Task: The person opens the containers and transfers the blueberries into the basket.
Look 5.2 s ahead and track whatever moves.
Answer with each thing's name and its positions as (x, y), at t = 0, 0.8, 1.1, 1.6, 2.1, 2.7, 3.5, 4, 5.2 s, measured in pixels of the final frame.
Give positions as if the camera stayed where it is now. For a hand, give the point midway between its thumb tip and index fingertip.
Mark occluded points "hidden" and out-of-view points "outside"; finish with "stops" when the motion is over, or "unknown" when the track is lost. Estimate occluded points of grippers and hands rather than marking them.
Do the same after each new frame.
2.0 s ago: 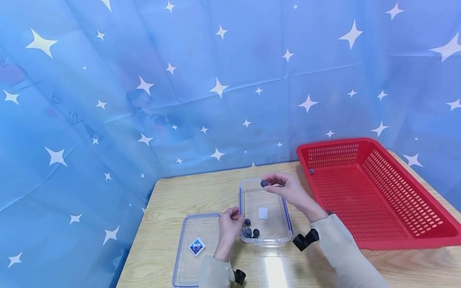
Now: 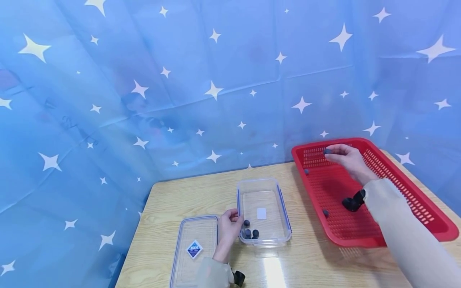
small dark blueberry: (327, 151) (330, 165) (312, 183) stops
right hand: (332, 153) (336, 166) (336, 164) (326, 151) (298, 143) (261, 165) (250, 201) (252, 216) (253, 228)

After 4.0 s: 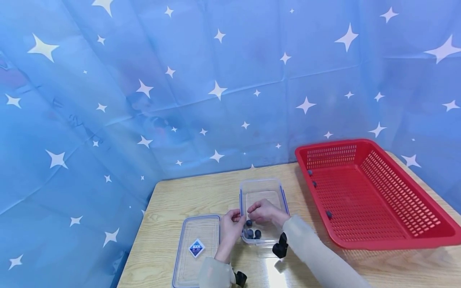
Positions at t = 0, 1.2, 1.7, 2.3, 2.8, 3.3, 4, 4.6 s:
dark blueberry: (249, 223) (248, 227) (251, 215) (253, 197) (267, 180) (289, 165) (333, 164) (352, 168)
right hand: (255, 216) (256, 228) (256, 215) (259, 194) (274, 177) (297, 162) (339, 161) (361, 164)

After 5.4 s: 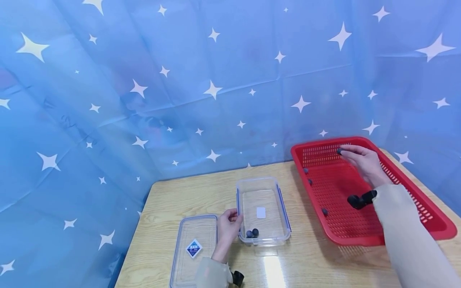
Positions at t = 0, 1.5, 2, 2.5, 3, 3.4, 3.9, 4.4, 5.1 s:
dark blueberry: (339, 151) hidden hidden (341, 178) stops
right hand: (350, 149) (322, 149) (300, 158) (278, 175) (263, 195) (257, 207) (256, 216) (257, 222) (261, 232)

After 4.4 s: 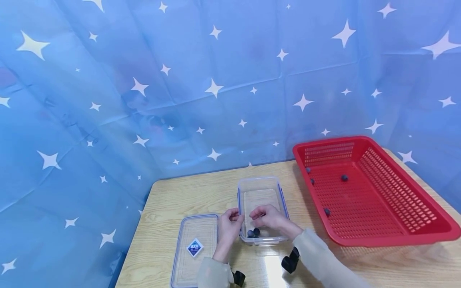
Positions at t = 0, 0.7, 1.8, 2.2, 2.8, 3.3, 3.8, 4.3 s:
dark blueberry: (256, 231) (257, 231) (254, 210) (262, 192) (286, 164) (311, 147) (320, 148) (325, 150)
right hand: (258, 222) (262, 232) (260, 210) (268, 192) (293, 161) (318, 145) (327, 146) (331, 149)

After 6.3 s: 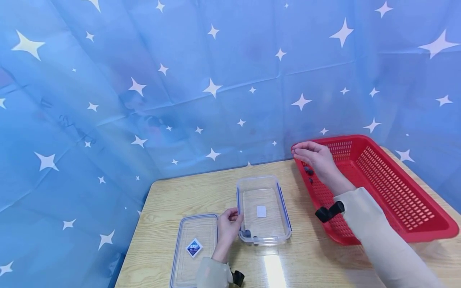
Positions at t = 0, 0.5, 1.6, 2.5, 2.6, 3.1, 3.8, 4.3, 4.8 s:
large dusty-blue blueberry: (247, 233) (247, 233) (247, 233) (246, 232) (246, 232) (246, 232) (251, 216) (261, 200) (283, 181)
right hand: (299, 149) (276, 170) (253, 218) (253, 233) (253, 232) (253, 233) (257, 216) (268, 199) (291, 181)

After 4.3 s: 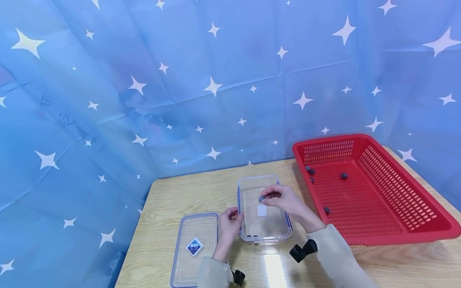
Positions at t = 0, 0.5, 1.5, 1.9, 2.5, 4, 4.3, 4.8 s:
large dusty-blue blueberry: (261, 199) (284, 181) (334, 158) (336, 158) (335, 160) (315, 185) (315, 185) hidden
right hand: (269, 199) (292, 180) (340, 158) (345, 158) (343, 159) (321, 154) (307, 163) (292, 179)

